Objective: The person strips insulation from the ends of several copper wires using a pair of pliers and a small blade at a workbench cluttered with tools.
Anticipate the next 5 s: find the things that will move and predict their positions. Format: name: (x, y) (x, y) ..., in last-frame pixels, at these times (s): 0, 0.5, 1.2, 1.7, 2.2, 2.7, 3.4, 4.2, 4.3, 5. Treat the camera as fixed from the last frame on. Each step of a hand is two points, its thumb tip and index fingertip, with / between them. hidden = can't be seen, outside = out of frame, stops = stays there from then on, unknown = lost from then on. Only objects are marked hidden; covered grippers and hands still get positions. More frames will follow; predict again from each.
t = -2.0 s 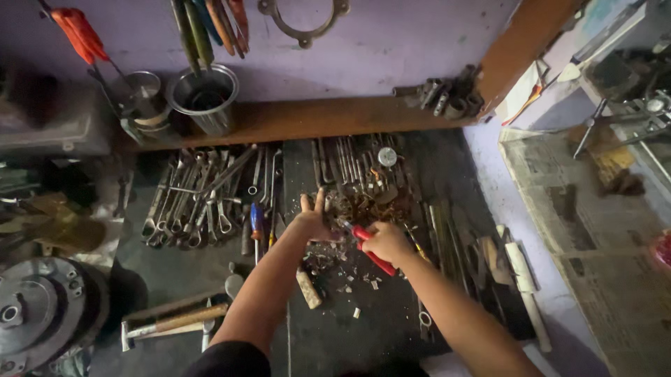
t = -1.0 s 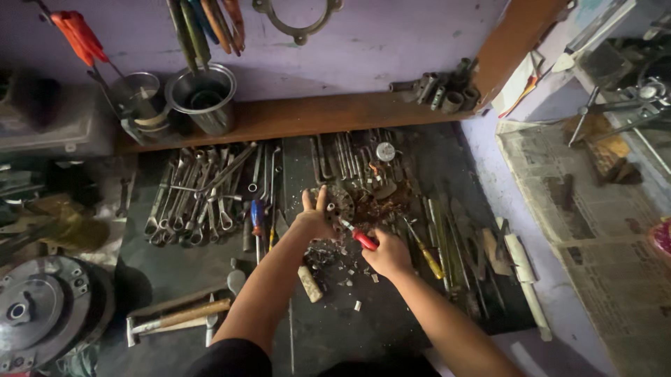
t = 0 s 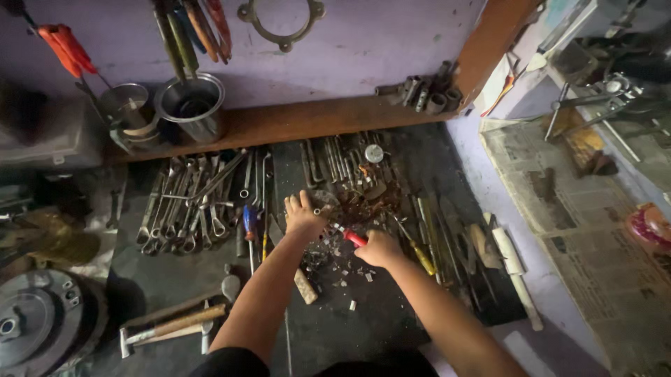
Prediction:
red-handled pliers: (355, 239) (356, 235) (357, 239) (354, 235) (353, 222) (345, 216) (352, 229) (348, 234) (348, 235) (355, 231)
left hand: (330, 207)/(300, 188) (332, 209)/(299, 190) (331, 211)/(299, 190) (323, 236)/(295, 185) (330, 233)/(294, 185) (328, 235)/(293, 185) (326, 241)/(299, 184) (329, 236)/(296, 186) stops
right hand: (358, 252)/(368, 242) (354, 251)/(367, 253) (364, 251)/(369, 240) (358, 244)/(365, 229) (347, 229)/(358, 232) (341, 225)/(353, 223) (351, 242)/(361, 221) (351, 244)/(356, 228) (352, 245)/(357, 230) (307, 272)/(309, 263)

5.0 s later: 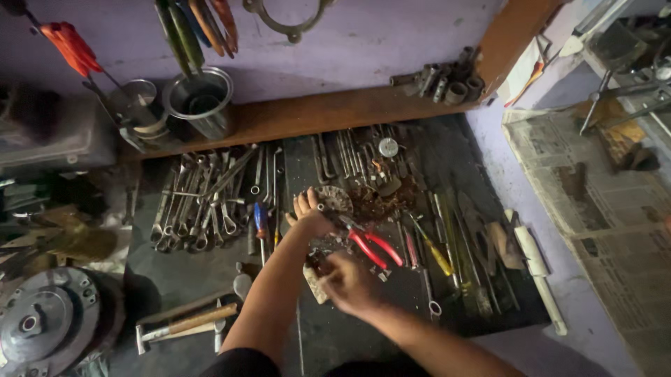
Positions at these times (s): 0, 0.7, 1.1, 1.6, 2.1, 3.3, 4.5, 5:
round slotted motor stator: (331, 204) (332, 201) (332, 204) (333, 205) (335, 206) (329, 226) stops
left hand: (340, 234)/(306, 187) (333, 232)/(309, 184) (334, 235)/(308, 187) (339, 240)/(310, 187) (346, 225)/(311, 187) (329, 227)/(333, 214) (326, 209)/(327, 206) (328, 206)/(328, 207)
right hand: (321, 278)/(322, 269) (339, 281)/(342, 260) (353, 246)/(361, 245) (358, 237)/(369, 243) (362, 239)/(373, 244) (360, 247)/(373, 250) (363, 245)/(371, 250) (363, 245)/(366, 239)

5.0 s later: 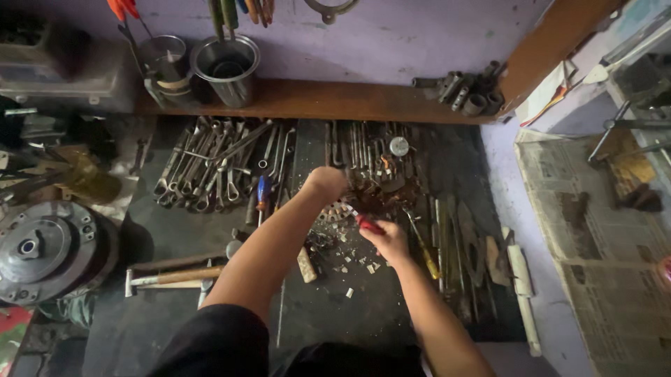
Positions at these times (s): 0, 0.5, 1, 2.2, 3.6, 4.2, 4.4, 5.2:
red-handled pliers: (366, 223) (360, 226) (362, 226) (369, 218) (369, 223) (377, 219) (370, 217) (374, 212)
right hand: (361, 231)/(366, 227) (364, 235)/(370, 220) (363, 237)/(367, 217) (369, 233)/(372, 215) (376, 232)/(380, 222) (383, 235)/(374, 235) (373, 231)/(376, 233) (363, 231)/(392, 232)

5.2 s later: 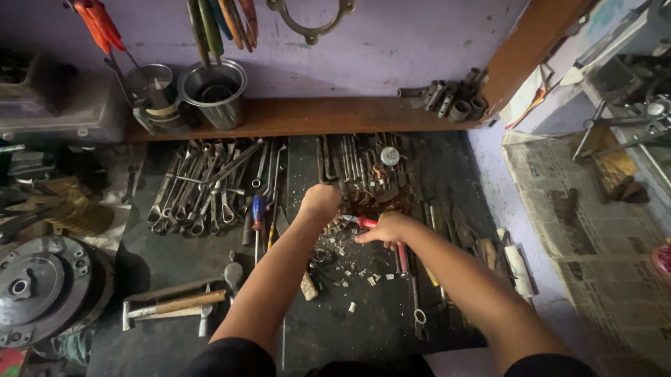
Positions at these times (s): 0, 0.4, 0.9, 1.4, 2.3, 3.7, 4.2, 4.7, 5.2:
red-handled pliers: (368, 223) (369, 226) (358, 229) (353, 236) (362, 233) (363, 228) stops
right hand: (358, 243)/(387, 242) (360, 249)/(386, 248) (366, 240)/(370, 225) (361, 245)/(357, 231) (374, 243)/(376, 226) (360, 246)/(380, 240) (356, 251)/(384, 250) stops

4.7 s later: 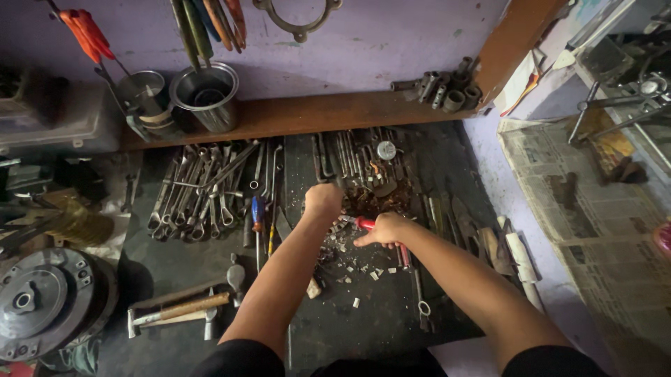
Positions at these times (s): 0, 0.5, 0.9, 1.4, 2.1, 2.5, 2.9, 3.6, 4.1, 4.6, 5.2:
right hand: (357, 247)/(385, 244) (357, 248)/(387, 244) (358, 246)/(384, 243) (372, 240)/(384, 228) (378, 244)/(381, 237) (378, 237)/(377, 226) (379, 249)/(361, 242) (351, 237)/(379, 244) (353, 247)/(383, 244) (376, 239)/(380, 229) (382, 234)/(380, 217)

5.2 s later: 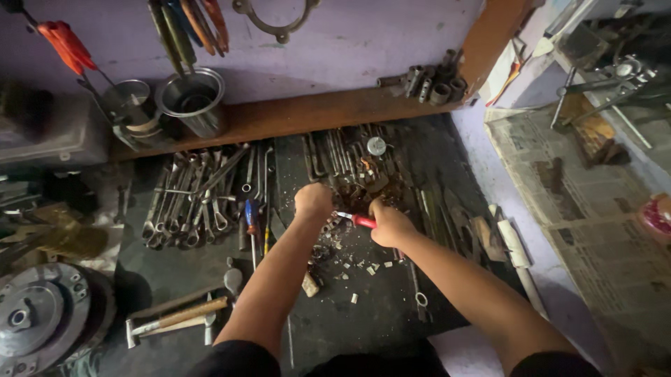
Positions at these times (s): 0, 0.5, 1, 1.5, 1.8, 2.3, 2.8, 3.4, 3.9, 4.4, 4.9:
red-handled pliers: (363, 221) (357, 221) (359, 220) (358, 216) (354, 216) (352, 217) (349, 212) (358, 215) stops
right hand: (378, 230)/(375, 213) (368, 232)/(369, 219) (368, 230)/(369, 219) (354, 219)/(368, 216) (350, 220)/(363, 219) (351, 221)/(361, 221) (350, 219)/(357, 218) (360, 226)/(364, 207) (363, 235)/(370, 218) (362, 229)/(366, 224) (355, 237)/(374, 228)

